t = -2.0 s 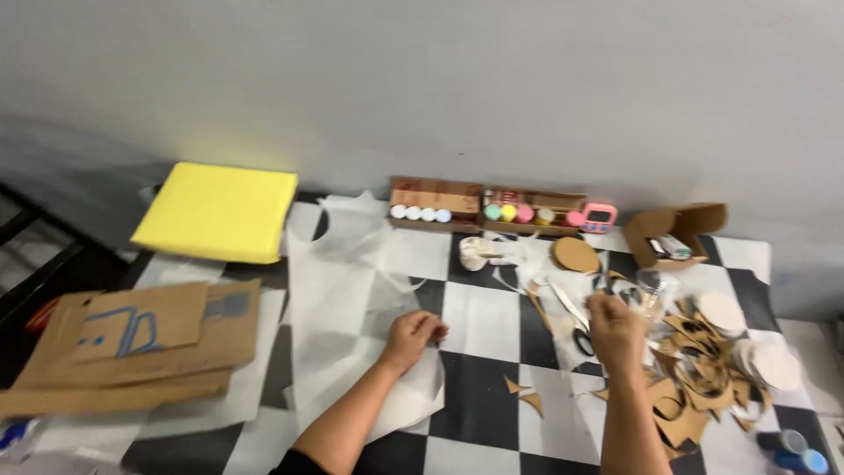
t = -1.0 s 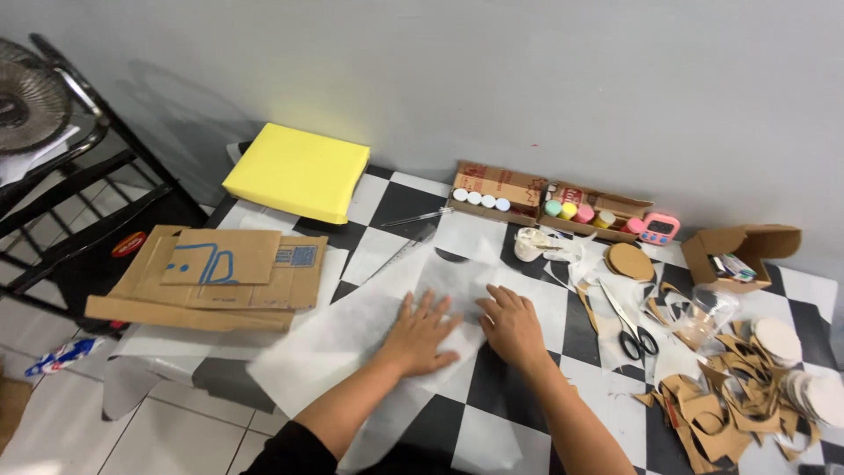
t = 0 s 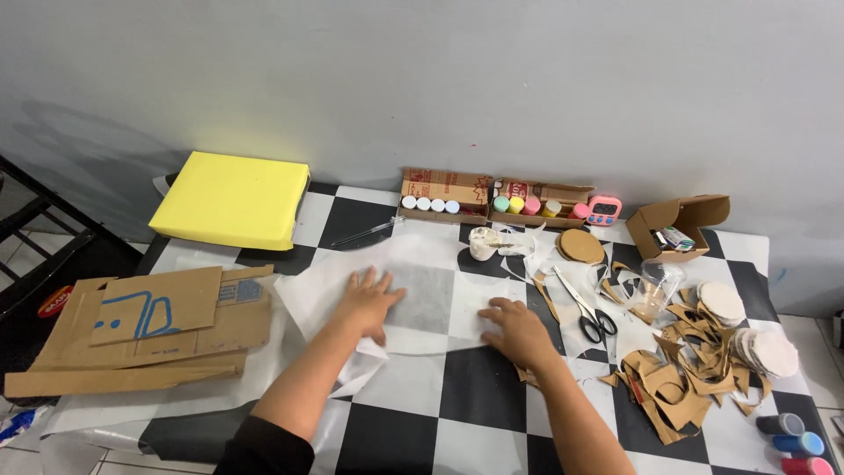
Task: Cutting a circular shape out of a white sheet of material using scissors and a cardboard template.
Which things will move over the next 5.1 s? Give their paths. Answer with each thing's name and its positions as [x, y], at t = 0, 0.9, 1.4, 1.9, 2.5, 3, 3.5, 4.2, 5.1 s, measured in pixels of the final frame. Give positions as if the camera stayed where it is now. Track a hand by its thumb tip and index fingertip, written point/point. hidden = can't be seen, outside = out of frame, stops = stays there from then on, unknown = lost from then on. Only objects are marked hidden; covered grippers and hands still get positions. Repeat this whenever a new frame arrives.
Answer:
large translucent white sheet: [396, 301] [408, 315] [413, 322] [391, 304] [380, 281] stops
round cardboard template: [582, 245] [582, 245] [582, 245] [582, 245] [582, 245] [577, 242] [581, 244] [480, 305] [480, 309]
left hand: [383, 345]/[405, 290] [391, 322]/[378, 308] [331, 292]/[311, 270] [313, 240]/[299, 202] [436, 329]/[426, 279] [402, 288]/[392, 299] [433, 334]/[422, 277] [479, 320]/[473, 289] [455, 299]/[454, 274]
right hand: [486, 336]/[481, 316] [509, 346]/[512, 328] [508, 357]/[507, 330] [489, 344]/[485, 322] [562, 282]/[553, 279] [562, 247]/[585, 232] [560, 250]/[595, 231] [497, 341]/[503, 312] [486, 341]/[486, 321]

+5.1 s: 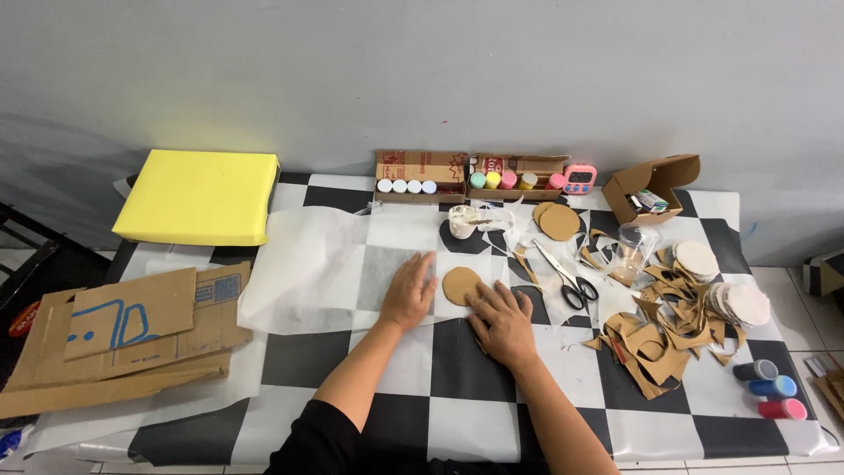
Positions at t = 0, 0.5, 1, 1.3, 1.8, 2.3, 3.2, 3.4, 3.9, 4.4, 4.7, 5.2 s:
large translucent white sheet: [363, 270] [363, 270] [363, 270] [365, 268] [358, 288] [349, 303] [361, 282] [360, 279] [357, 279] [355, 340] [358, 358] [354, 391]
round cardboard template: [462, 286] [465, 286] [463, 283] [463, 283] [461, 278] [454, 268] [469, 296] [465, 292] [465, 292] [437, 256] [429, 263] [405, 282]
black-handled scissors: [570, 280] [570, 280] [564, 274] [567, 280] [538, 291] [509, 325] [549, 320] [537, 322] [521, 317] [516, 322] [510, 320] [483, 309]
left hand: [436, 279]/[433, 254] [459, 305]/[462, 292] [456, 307]/[463, 290] [442, 287]/[444, 255] [423, 311]/[410, 273] [424, 308]/[403, 273] [422, 320]/[422, 277] [420, 318]/[420, 275] [420, 312]/[417, 271] [418, 304]/[393, 280] [411, 328]/[408, 289] [408, 358]/[397, 317]
right hand: [469, 318]/[468, 298] [505, 301]/[499, 303] [570, 297]/[571, 283] [571, 297]/[576, 281] [543, 309]/[546, 294] [509, 338]/[502, 330] [546, 338]/[545, 326] [537, 336]/[535, 329] [519, 330]/[521, 324] [517, 335]/[517, 328] [516, 332]/[515, 325] [490, 318]/[488, 312]

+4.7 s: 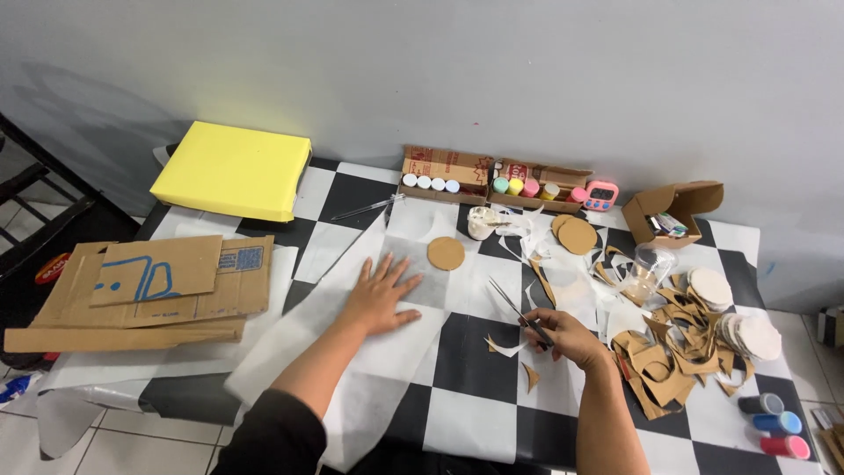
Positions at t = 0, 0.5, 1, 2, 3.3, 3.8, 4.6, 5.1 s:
large translucent white sheet: [367, 336] [359, 367] [352, 374] stops
round cardboard template: [446, 253] [421, 268] [410, 272] stops
black-handled scissors: [520, 314] [496, 300] [492, 303] [480, 316] [463, 313] [457, 310] [449, 306] [449, 307]
left hand: [421, 315]/[421, 278] [415, 341]/[408, 303] [417, 345]/[402, 307] [436, 351]/[420, 309] [429, 349]/[380, 285] [429, 348]/[377, 284] [432, 349]/[377, 285] [405, 327]/[361, 277]
right hand: [523, 331]/[522, 325] [499, 314]/[497, 310] [503, 318]/[496, 311] [493, 332]/[485, 327] [475, 332]/[468, 319] [469, 329]/[462, 317] [456, 325]/[465, 310] [455, 328]/[466, 313]

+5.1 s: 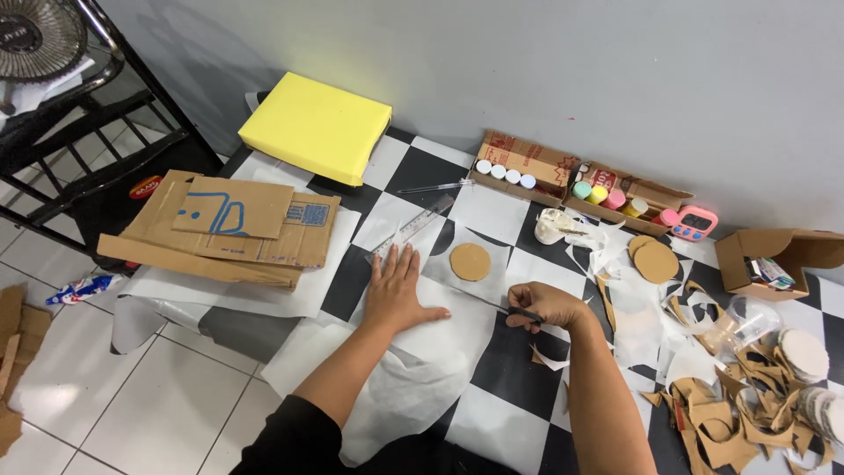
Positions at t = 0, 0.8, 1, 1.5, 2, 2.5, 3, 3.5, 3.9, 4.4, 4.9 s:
black-handled scissors: [498, 306] [487, 301] [483, 299] [474, 297] [463, 295] [456, 292] [451, 290] [442, 289] [433, 285] [418, 281] [417, 282]
left hand: [452, 315]/[417, 256] [453, 315]/[416, 255] [453, 316]/[415, 255] [450, 316]/[411, 247] [449, 318]/[409, 247] [449, 320]/[409, 244] [419, 301]/[400, 296] [419, 301]/[407, 286] stops
right hand: [501, 328]/[515, 316] [486, 326]/[506, 311] [482, 325]/[503, 310] [476, 322]/[496, 305] [461, 319]/[484, 303] [449, 314]/[473, 299] [445, 314]/[469, 303] [433, 314]/[457, 297] [430, 312]/[448, 298] [423, 305]/[437, 292] [422, 309]/[436, 291]

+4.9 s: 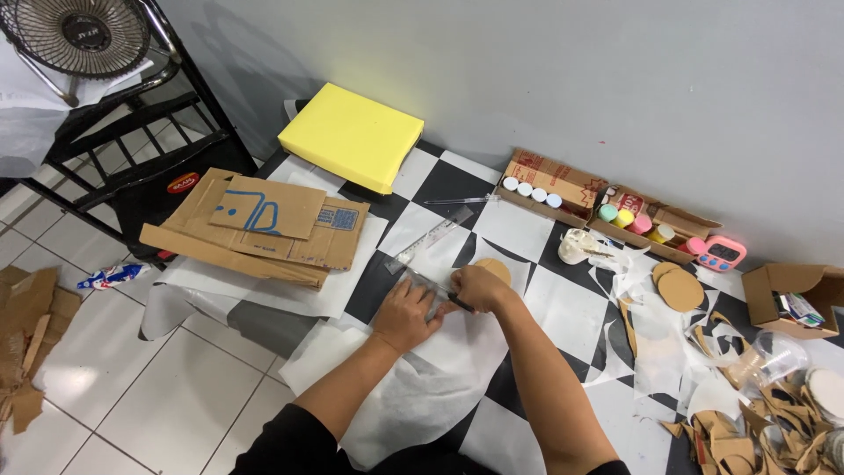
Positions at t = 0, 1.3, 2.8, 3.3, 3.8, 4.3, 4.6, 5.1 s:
large translucent white sheet: [414, 372] [384, 257] stops
round cardboard template: [491, 274] [491, 274] [586, 306] [539, 309] stops
black-handled scissors: [443, 292] [551, 276] [627, 326] [611, 318] [624, 338] [606, 340] [631, 324] [597, 348]
small piece of white sheet: hidden [503, 274] [576, 301] [538, 305] [544, 300] [539, 296] stops
left hand: [441, 310]/[433, 295] [435, 212]/[438, 206] [564, 311]/[554, 325] [528, 313]/[516, 308] [545, 308]/[550, 307] [546, 335]/[543, 315] [546, 328]/[543, 310] [545, 321]/[539, 313]
right hand: [447, 318]/[461, 302] [535, 295]/[555, 283] [592, 309]/[622, 309] [586, 328]/[615, 322] [603, 359]/[635, 341] [592, 376]/[608, 341] [624, 362]/[638, 341] [582, 360]/[590, 365]

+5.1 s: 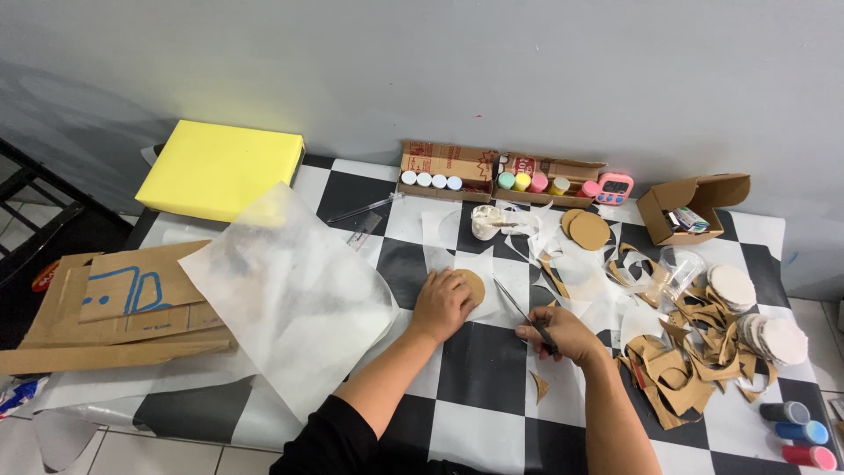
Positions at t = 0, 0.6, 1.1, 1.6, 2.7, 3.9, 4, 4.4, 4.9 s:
black-handled scissors: [525, 317] [519, 311] [518, 307] [517, 307] [514, 306] [510, 301] stops
right hand: [514, 333]/[524, 333] [505, 327]/[516, 327] [503, 325]/[520, 322] [504, 324]/[522, 318] stops

